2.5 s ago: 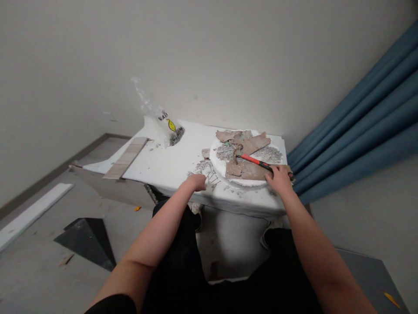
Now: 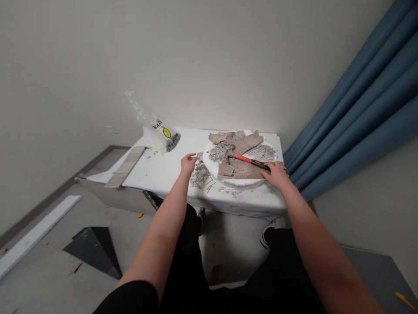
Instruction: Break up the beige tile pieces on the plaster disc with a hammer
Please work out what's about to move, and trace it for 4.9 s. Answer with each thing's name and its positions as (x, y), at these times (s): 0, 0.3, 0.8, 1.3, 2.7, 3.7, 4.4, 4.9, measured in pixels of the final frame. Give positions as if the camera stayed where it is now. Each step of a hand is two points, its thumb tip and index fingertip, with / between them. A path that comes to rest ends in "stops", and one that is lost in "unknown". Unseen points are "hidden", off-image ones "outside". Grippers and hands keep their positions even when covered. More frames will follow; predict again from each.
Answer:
red and black claw hammer: (252, 161) (252, 162) (252, 162) (251, 161) (256, 160) (249, 186) (247, 190) (246, 190)
small metal nail: (195, 156) (193, 158) (227, 158) (238, 170) stops
left hand: (199, 158)/(197, 156) (195, 159)/(194, 158) (228, 159)/(228, 160) (240, 171)/(237, 174) (239, 173)/(236, 175) (240, 173)/(238, 174) (240, 173)/(237, 175) (234, 173)/(237, 169)
right hand: (262, 171)/(264, 165) (262, 171)/(264, 165) (262, 171)/(263, 165) (262, 173)/(263, 164) (266, 168)/(269, 168) (252, 204)/(252, 209) (251, 206)/(251, 212) (249, 208)/(249, 212)

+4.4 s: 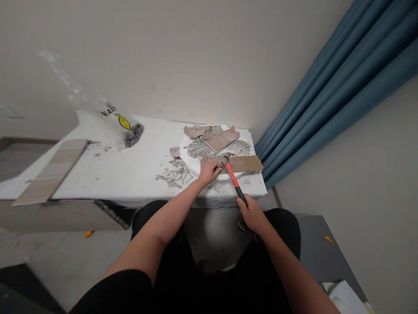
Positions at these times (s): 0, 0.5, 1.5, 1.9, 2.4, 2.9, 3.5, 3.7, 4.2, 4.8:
red and black claw hammer: (236, 184) (235, 184) (234, 183) (235, 181) (234, 186) (248, 188) stops
left hand: (222, 168)/(219, 171) (216, 168)/(219, 164) (221, 169)/(219, 171) (221, 170)/(219, 171) (214, 165)/(217, 157) (178, 169)/(177, 169) (194, 183)/(194, 182) (189, 172)/(187, 172) (217, 161)/(215, 161) (222, 166)/(220, 168)

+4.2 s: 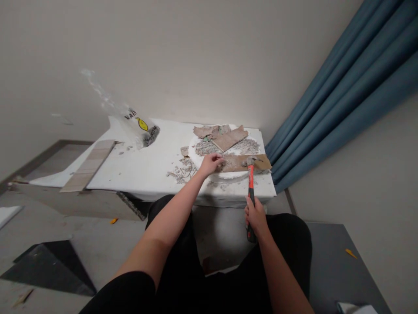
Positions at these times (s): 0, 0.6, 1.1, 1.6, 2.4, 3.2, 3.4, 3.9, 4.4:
red and black claw hammer: (251, 187) (251, 187) (252, 186) (245, 180) (245, 181) (239, 185) stops
small metal nail: (222, 160) (228, 163) (228, 163) (227, 166) (228, 167) (224, 166) (222, 163) (195, 158) hidden
left hand: (223, 160)/(221, 160) (228, 165)/(226, 166) (228, 166)/(228, 164) (228, 167)/(226, 159) (228, 168)/(227, 159) (224, 168)/(224, 153) (222, 167)/(223, 152) (195, 160)/(195, 157) (205, 174)/(203, 169)
right hand: (244, 195)/(246, 200) (245, 196)/(246, 201) (247, 196)/(247, 201) (244, 196)/(243, 201) (244, 197)/(243, 203) (241, 201)/(240, 205) stops

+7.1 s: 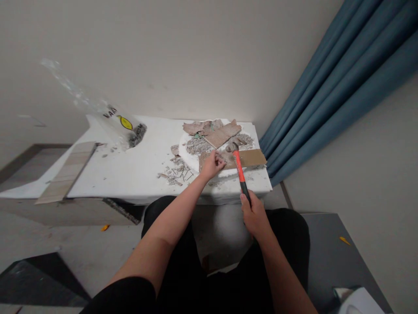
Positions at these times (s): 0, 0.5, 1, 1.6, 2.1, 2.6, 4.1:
red and black claw hammer: (242, 177) (239, 179) (237, 182) (236, 183) (236, 184) (238, 186) (243, 186)
small metal nail: (223, 161) (222, 163) (223, 163) (223, 163) (216, 158) (180, 148) hidden
left hand: (224, 165)/(221, 157) (224, 165)/(221, 158) (224, 165)/(221, 158) (223, 166)/(221, 159) (214, 162)/(216, 151) (181, 151)/(180, 148) (226, 162)/(224, 163)

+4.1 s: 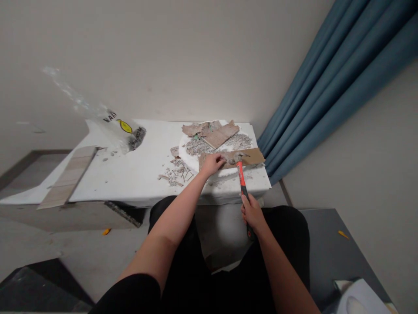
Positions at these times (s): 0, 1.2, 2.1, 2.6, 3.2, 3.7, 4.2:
red and black claw hammer: (243, 184) (243, 184) (240, 178) (238, 178) (237, 180) (237, 179) (238, 176)
left hand: (225, 161)/(224, 163) (224, 162)/(223, 164) (225, 164)/(223, 153) stops

